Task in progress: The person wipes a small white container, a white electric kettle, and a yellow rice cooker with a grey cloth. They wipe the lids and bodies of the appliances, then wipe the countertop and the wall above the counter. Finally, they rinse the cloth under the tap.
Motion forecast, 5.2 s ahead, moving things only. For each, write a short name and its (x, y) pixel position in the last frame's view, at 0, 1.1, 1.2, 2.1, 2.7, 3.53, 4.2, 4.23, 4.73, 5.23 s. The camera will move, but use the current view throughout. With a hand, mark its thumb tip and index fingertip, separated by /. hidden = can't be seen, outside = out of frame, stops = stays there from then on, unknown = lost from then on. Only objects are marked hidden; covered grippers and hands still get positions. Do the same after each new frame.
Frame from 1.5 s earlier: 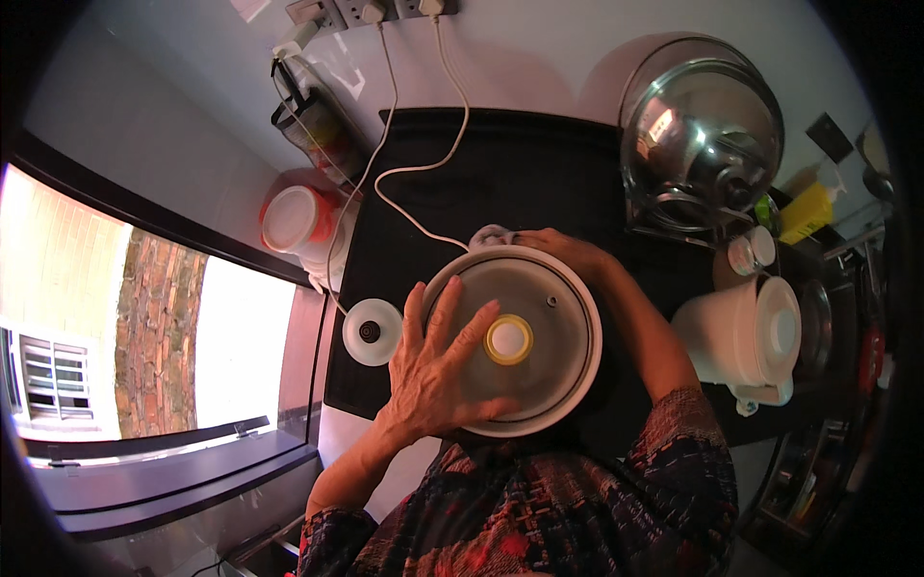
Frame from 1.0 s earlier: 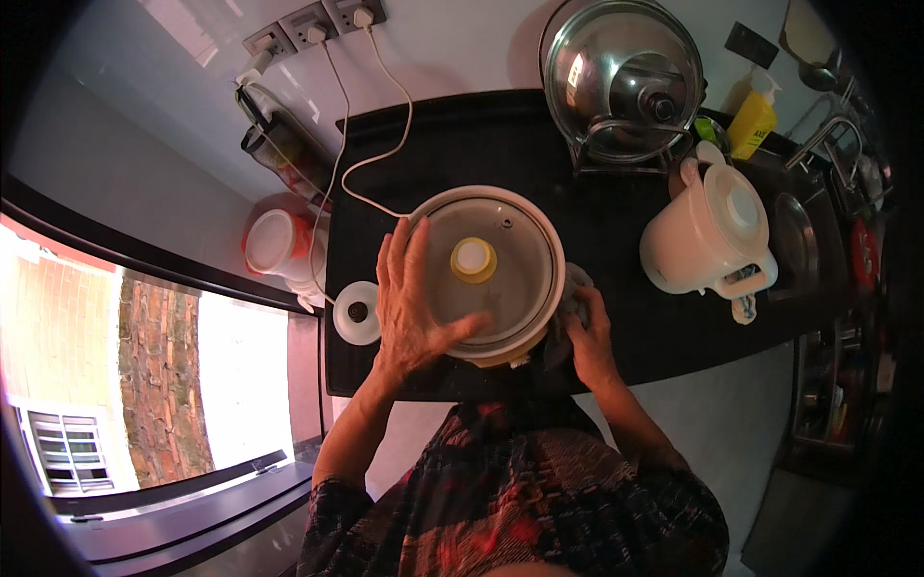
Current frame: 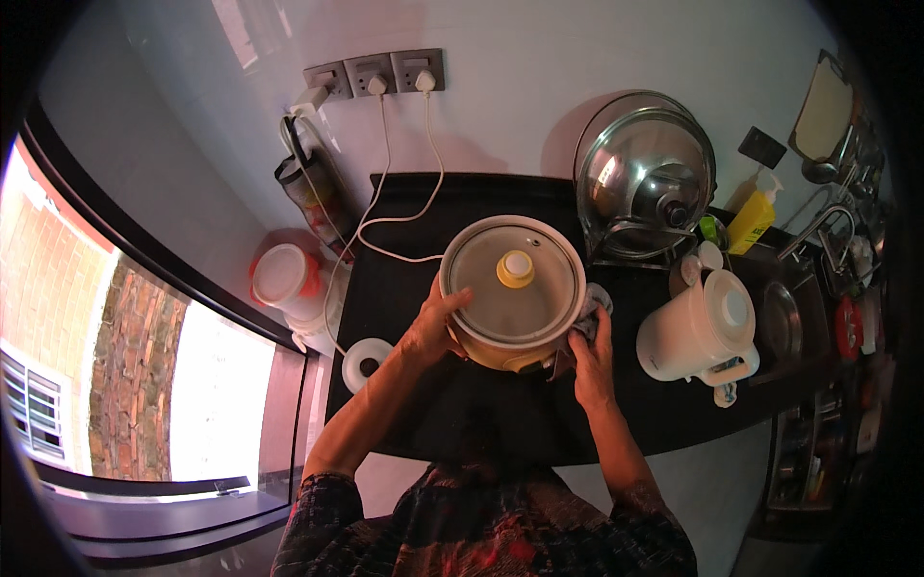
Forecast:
yellow rice cooker with glass lid: (511, 293) (490, 202) stops
grey cloth: (586, 317) (558, 252) (563, 274) (414, 243) (391, 259) (359, 285) (470, 302) (467, 302) (361, 305) (568, 294)
white power cords: (362, 226) (362, 226) (362, 226) (362, 226) (361, 204) (361, 207) (352, 221) stops
left hand: (469, 293)/(462, 269) (448, 191)/(449, 200) (436, 196)/(440, 204) (343, 302)/(335, 285) (355, 206)/(351, 210) (357, 205)/(355, 213) (350, 251)/(336, 232) (348, 262)/(334, 243) (403, 404)/(370, 340) (394, 394)/(366, 336)
right hand: (574, 329)/(588, 301) (553, 272)/(559, 247) (558, 295)/(564, 271) (410, 273)/(408, 249) (384, 296)/(384, 261) (375, 313)/(359, 290) (465, 333)/(465, 309) (459, 334)/(457, 308) (380, 328)/(369, 317) (550, 313)/(562, 309)

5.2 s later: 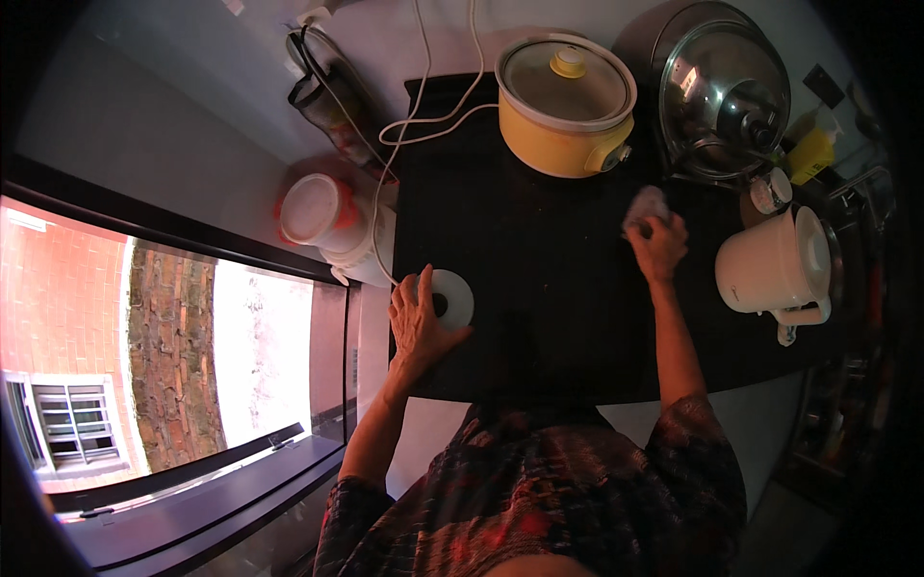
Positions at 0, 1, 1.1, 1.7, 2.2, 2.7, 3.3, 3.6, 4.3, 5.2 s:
grey cloth: (645, 211) (414, 381) (428, 336) (663, 339) (649, 316) (498, 298) (525, 255) (409, 336) (678, 346) (754, 345)
round white kettle base: (440, 303) (374, 282) (381, 284) (450, 238) (474, 229) (480, 196) (484, 205) stops
left hand: (464, 331)/(428, 267) (404, 314)/(354, 246) (408, 314)/(362, 248) (467, 263)/(432, 206) (495, 255)/(458, 194) (505, 220)/(463, 164) (414, 329)/(388, 296) (377, 320)/(388, 304) (606, 330)/(614, 305) (795, 351)/(787, 319)
right hand: (627, 231)/(638, 227) (434, 410)/(414, 397) (442, 373)/(425, 350) (636, 364)/(656, 337) (629, 342)/(638, 319) (502, 332)/(499, 296) (513, 276)/(524, 245) (408, 374)/(394, 350) (661, 377)/(683, 347) (739, 359)/(759, 342)

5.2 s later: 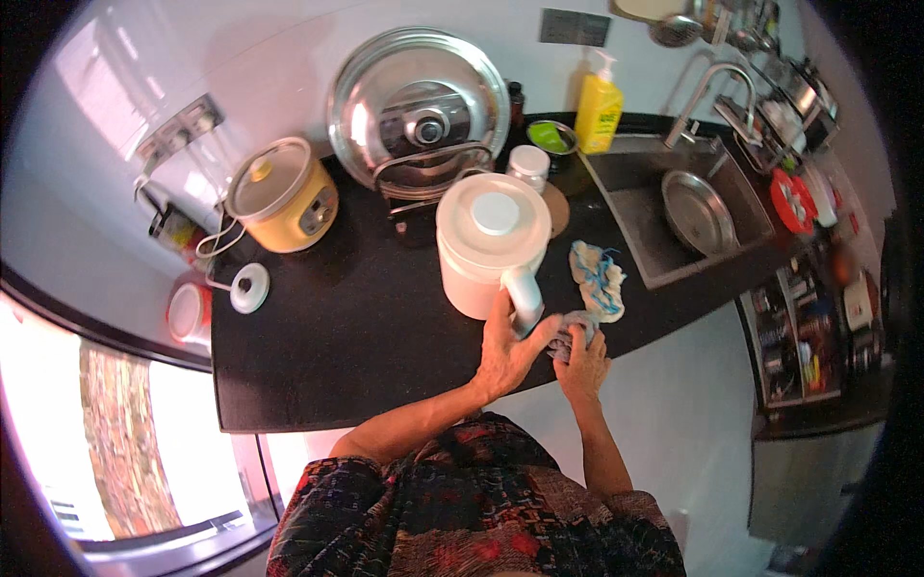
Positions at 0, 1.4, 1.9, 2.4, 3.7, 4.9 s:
grey cloth: (572, 333) (320, 220) (341, 315) (342, 326) stops
white electric kettle: (492, 245) (298, 313) (186, 277) (202, 267) stops
left hand: (556, 320)/(532, 289) (271, 368)/(266, 364) (161, 316)/(171, 320) (179, 295)/(186, 305) (180, 291)/(187, 304) (194, 297)/(198, 303)
right hand: (561, 354)/(574, 328) (337, 239)/(310, 214) (349, 326)/(336, 306) (350, 340)/(337, 319) stops

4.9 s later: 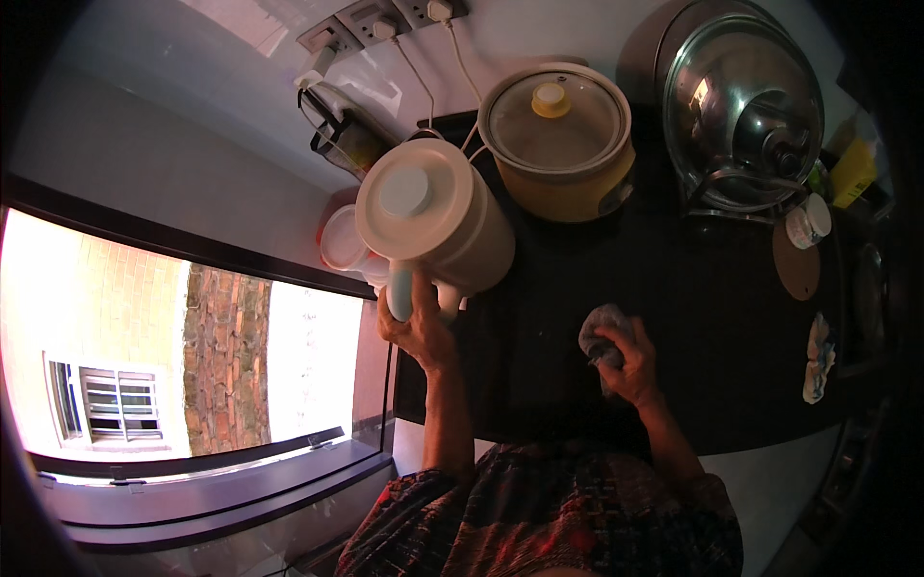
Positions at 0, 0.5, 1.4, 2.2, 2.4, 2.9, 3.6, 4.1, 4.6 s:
grey cloth: (601, 335) (602, 334) (634, 307) (636, 216) (628, 211) (702, 252) (663, 358) (601, 369) (764, 407)
white electric kettle: (435, 221) (431, 253) (526, 258) (500, 250) (502, 247) (507, 259) stops
beige cloth with blue trim: (819, 358) (819, 358) (819, 358) (819, 358) (819, 358) (819, 358) (819, 358) (819, 358) (811, 335)
left hand: (417, 271)/(418, 275) (395, 316)/(404, 317) (502, 320)/(497, 331) (461, 301)/(460, 303) (456, 299)/(452, 297) (462, 352)/(415, 338) (569, 411)/(567, 379) (607, 401)/(615, 366) (744, 435)/(778, 419)
right hand: (602, 358)/(601, 329) (601, 356)/(602, 326) (626, 331)/(629, 306) (628, 248)/(628, 218) (615, 241)/(616, 210) (683, 282)/(702, 246) (635, 391)/(657, 360) (734, 397)/(747, 383) (789, 364)/(808, 349)

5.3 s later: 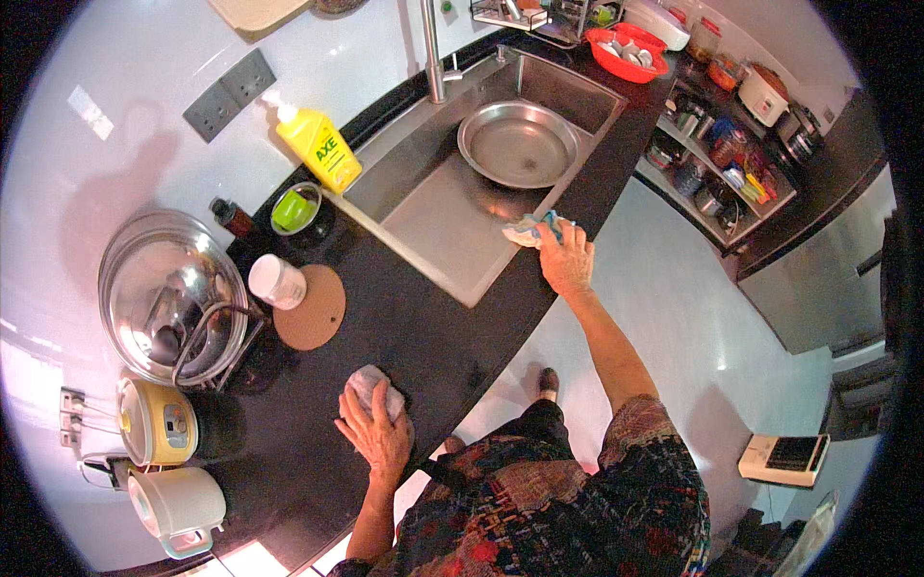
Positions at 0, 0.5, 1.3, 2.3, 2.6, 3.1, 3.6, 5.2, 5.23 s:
grey cloth: (370, 392) (417, 325) (402, 328) (422, 340) stops
beige cloth with blue trim: (531, 231) (581, 157) (601, 102) (515, 72) (564, 85) (612, 125) (563, 202) (549, 84) (562, 88)
left hand: (398, 412)/(379, 384) (447, 334)/(417, 312) (417, 319)/(383, 332) (557, 218)/(538, 217) (556, 211)/(530, 209) (561, 204)/(532, 199) (556, 189)/(525, 185) (556, 64)/(552, 65) (566, 63)/(561, 64)
right hand: (543, 244)/(538, 225) (589, 169)/(588, 151) (605, 103)/(606, 90) (527, 68)/(526, 59) (576, 87)/(576, 76) (621, 140)/(624, 130) (561, 175)/(561, 177) (582, 48)/(568, 36) (589, 49)/(573, 33)

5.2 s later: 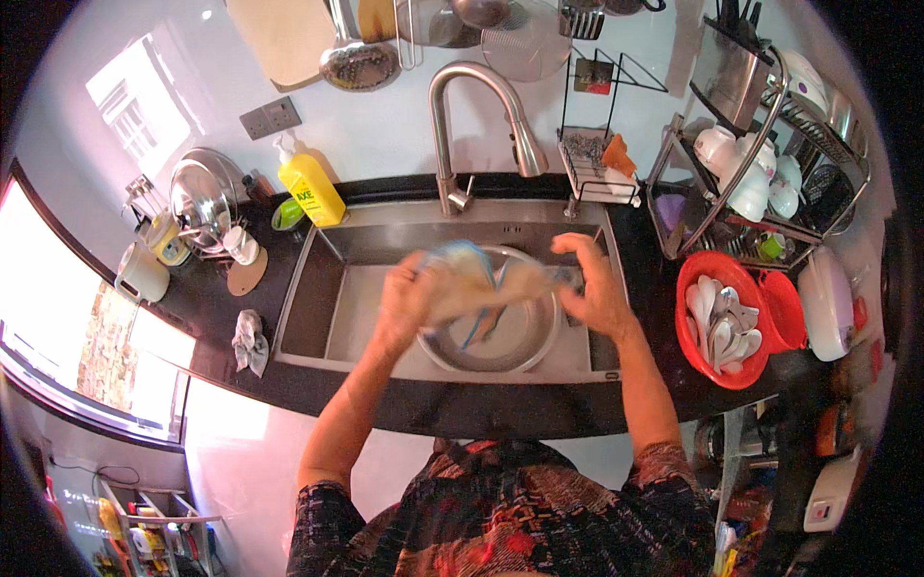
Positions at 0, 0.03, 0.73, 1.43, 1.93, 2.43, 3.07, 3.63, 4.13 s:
beige cloth with blue trim: (474, 286) (474, 300) (545, 289) (567, 278) (593, 280) (637, 80) (615, 86) stops
left hand: (443, 270)/(454, 268) (460, 278)/(470, 275) (471, 320)/(470, 311) (484, 259)/(472, 239) (505, 289)/(510, 266) (524, 76)/(523, 59) (556, 70)/(569, 62) (465, 215)/(465, 203) (333, 369)/(327, 361)
right hand: (560, 276)/(560, 245) (546, 283)/(547, 246) (595, 286)/(586, 237) (638, 271)/(639, 224) (672, 259)/(656, 251) (729, 60)/(726, 38) (668, 64)/(669, 55) (671, 138)/(681, 131) (517, 231)/(515, 204)

